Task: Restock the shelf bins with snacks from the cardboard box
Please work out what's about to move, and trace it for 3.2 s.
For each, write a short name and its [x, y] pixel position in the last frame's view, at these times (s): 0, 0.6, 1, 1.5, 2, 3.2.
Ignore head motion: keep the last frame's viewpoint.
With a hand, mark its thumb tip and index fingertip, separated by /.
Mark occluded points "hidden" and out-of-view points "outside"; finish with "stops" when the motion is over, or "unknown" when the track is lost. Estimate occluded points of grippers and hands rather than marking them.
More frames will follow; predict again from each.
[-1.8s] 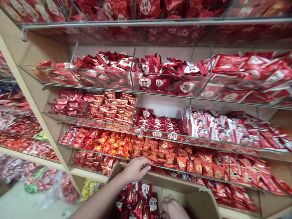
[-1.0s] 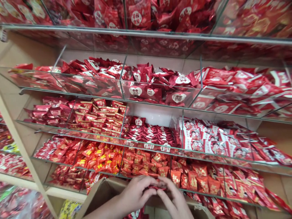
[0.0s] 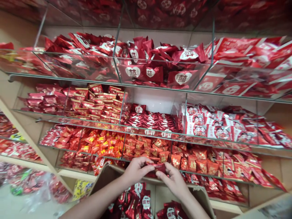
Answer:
dark red snack packet with white label: [158, 168] [159, 161] [155, 169] [154, 165] [151, 168] [136, 110]
left hand: [155, 166]/[155, 165] [155, 164]/[156, 160] [155, 168]/[154, 161] [155, 166]/[154, 153] [154, 176]/[154, 156] [144, 174]/[149, 163]
right hand: [158, 171]/[159, 171] [163, 164]/[162, 169] [163, 172]/[159, 166] [160, 167]/[160, 163] [157, 175]/[156, 162] [140, 105]/[141, 107]

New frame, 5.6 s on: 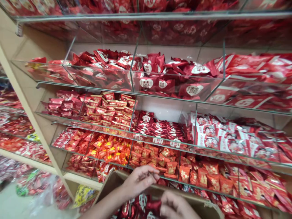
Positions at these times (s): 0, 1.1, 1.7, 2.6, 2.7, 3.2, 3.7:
dark red snack packet with white label: [154, 210] [165, 181] [164, 181] [159, 124] [156, 120] [148, 121] [147, 121]
left hand: [156, 180]/[159, 175] [162, 182]/[163, 179] [165, 185]/[159, 163] [155, 177]/[156, 175] [155, 182]/[159, 180] [155, 189]/[159, 186] [154, 190]/[159, 187]
right hand: [161, 199]/[163, 206] [164, 190]/[164, 183] [170, 181]/[169, 182] [159, 132]/[157, 127] [152, 121]/[152, 117] [146, 123]/[148, 119] [144, 122]/[147, 120]

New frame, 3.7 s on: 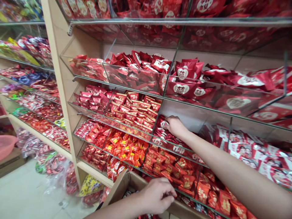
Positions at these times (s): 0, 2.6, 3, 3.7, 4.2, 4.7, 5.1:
dark red snack packet with white label: hidden [185, 213] [195, 203] [195, 214] [193, 208] [200, 214] [178, 124]
left hand: [171, 199]/[176, 198] outside/[187, 188] [191, 205]/[192, 212] [190, 202]/[191, 200] [189, 213]/[184, 181] [188, 212]/[188, 202] [180, 207]/[181, 199]
right hand: [163, 125]/[166, 123] [200, 211]/[196, 215] [207, 205]/[204, 207] outside/[194, 212] [199, 217]/[197, 202] outside/[202, 209] [179, 128]/[179, 121]

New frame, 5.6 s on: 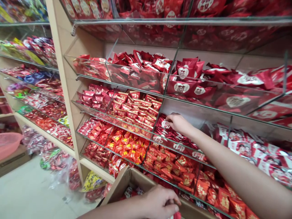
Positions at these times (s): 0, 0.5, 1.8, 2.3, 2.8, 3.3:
dark red snack packet with white label: [176, 215] [176, 217] [186, 190] [185, 198] [193, 149] [164, 125]
left hand: [176, 209]/[180, 207] [175, 210]/[181, 209] [184, 191]/[180, 183] [181, 191]/[178, 190] [174, 178]/[172, 183] [178, 190]/[174, 189]
right hand: [167, 123]/[166, 122] [165, 129]/[166, 122] [191, 190]/[186, 191] [187, 202]/[185, 187] [198, 155]/[199, 152] [166, 124]/[165, 122]

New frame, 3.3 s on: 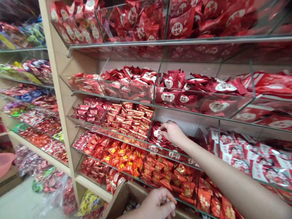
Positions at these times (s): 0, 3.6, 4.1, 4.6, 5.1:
dark red snack packet with white label: hidden [187, 215] [198, 214] [163, 134] [158, 138]
left hand: [178, 205]/[174, 203] [187, 209]/[184, 206] [183, 209]/[183, 201] [174, 210]/[180, 208] [176, 214]/[182, 214]
right hand: [160, 132]/[160, 131] outside/[194, 218] [194, 216]/[199, 204] [164, 134]/[159, 130] [159, 142]/[160, 135]

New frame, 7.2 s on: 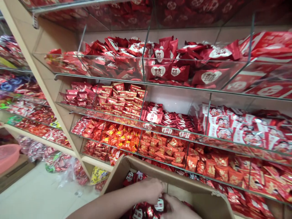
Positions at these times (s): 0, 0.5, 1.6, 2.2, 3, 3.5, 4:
dark red snack packet with white label: [159, 205] [174, 178] [181, 173] [152, 117] stops
left hand: [158, 200]/[162, 196] [170, 168]/[170, 158] [165, 168]/[168, 163] [163, 175]/[169, 171] [166, 196]/[169, 199] [151, 196]/[156, 182] [147, 210]/[152, 187]
right hand: [165, 215]/[158, 203] [178, 174]/[175, 181] [187, 176]/[189, 175] [154, 118]/[157, 116] [163, 181]/[160, 179] [159, 202]/[155, 193] [160, 207]/[157, 201]

